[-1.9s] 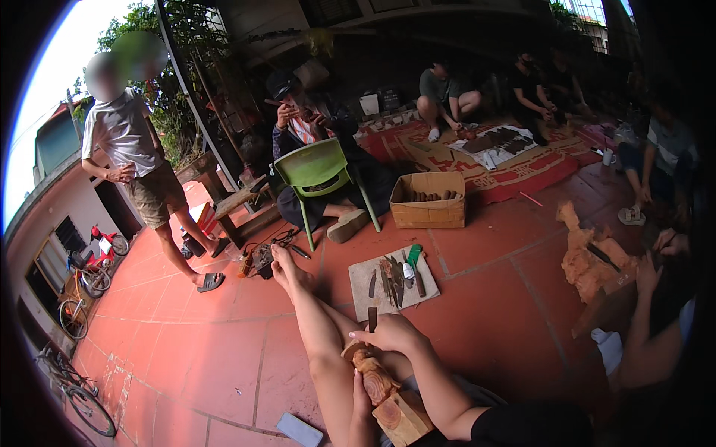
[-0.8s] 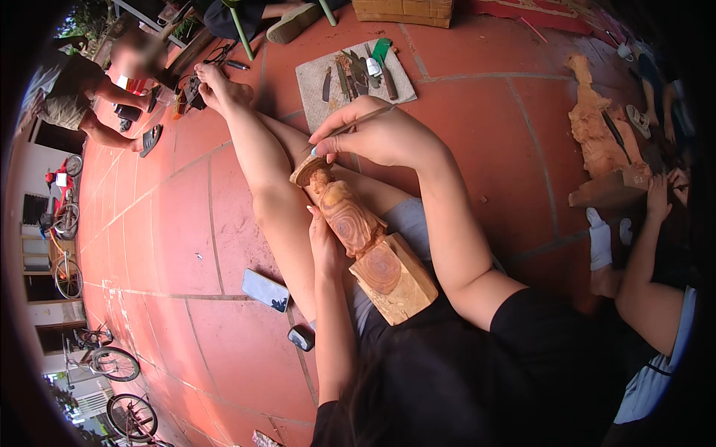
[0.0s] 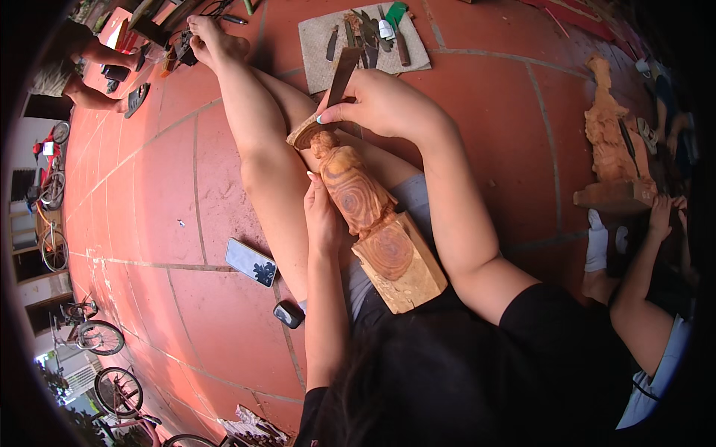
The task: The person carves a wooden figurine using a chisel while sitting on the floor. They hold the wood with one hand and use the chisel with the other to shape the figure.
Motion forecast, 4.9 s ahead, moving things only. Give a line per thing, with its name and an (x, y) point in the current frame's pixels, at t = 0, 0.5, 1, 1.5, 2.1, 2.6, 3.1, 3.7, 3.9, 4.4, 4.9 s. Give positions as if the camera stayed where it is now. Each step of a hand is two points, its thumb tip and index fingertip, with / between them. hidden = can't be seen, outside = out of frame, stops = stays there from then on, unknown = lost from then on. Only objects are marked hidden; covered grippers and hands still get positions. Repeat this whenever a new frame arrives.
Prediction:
long flat metal chisel: (339, 87) (336, 94) (341, 104) (339, 107) (336, 95) (343, 80) (326, 88) (330, 77) (321, 82) (319, 81) (318, 87)
right hand: (324, 117)/(338, 113) (325, 124)/(336, 119) (331, 128)/(326, 122) (330, 130)/(327, 122) (323, 122)/(339, 118) (333, 118)/(336, 116) (314, 121)/(335, 114) (313, 111)/(334, 108) (313, 116)/(327, 112) (313, 121)/(323, 118) (319, 122)/(322, 118)

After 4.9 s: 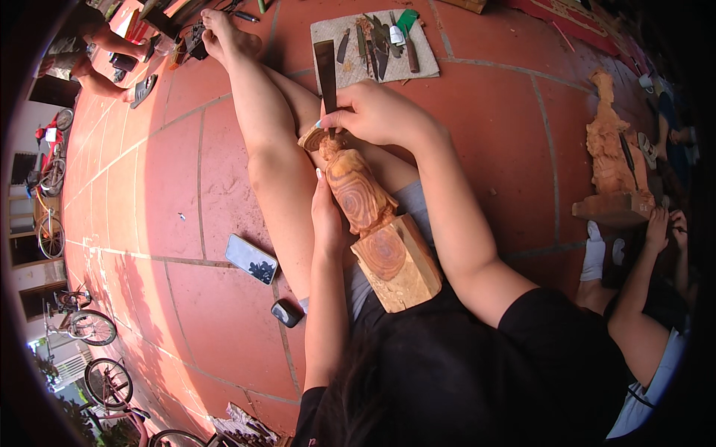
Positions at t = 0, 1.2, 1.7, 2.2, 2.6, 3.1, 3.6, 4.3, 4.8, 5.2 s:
carved wooden figurine: (370, 216) (370, 216) (371, 216) (370, 214) (371, 215) (369, 206) (363, 203) (377, 209) stops
long flat metal chisel: (328, 89) (325, 97) (346, 63) (349, 54) (375, 65) (378, 156) (395, 188) (404, 208) (390, 180) (433, 129)
right hand: (327, 123)/(330, 119) (330, 138)/(342, 133) (328, 105)/(322, 67) (327, 87)/(333, 88) (358, 65)/(346, 100) (359, 170)/(352, 162) (376, 201)/(367, 196) (385, 191)/(362, 187) (374, 194)/(375, 188) (395, 142)/(393, 130)

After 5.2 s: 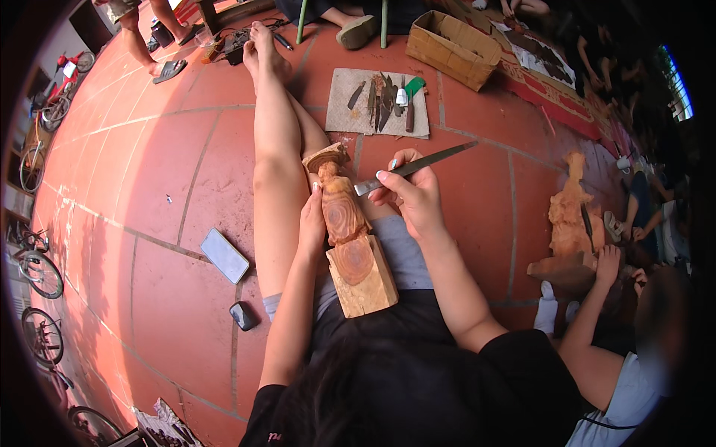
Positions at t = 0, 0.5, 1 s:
long flat metal chisel: (414, 167) (387, 129) (355, 153)
left hand: (314, 184)/(336, 185) (347, 218)/(335, 188) (352, 227)/(328, 184)
right hand: (384, 171)/(384, 163) (358, 149)/(353, 153) (336, 182)/(334, 186)

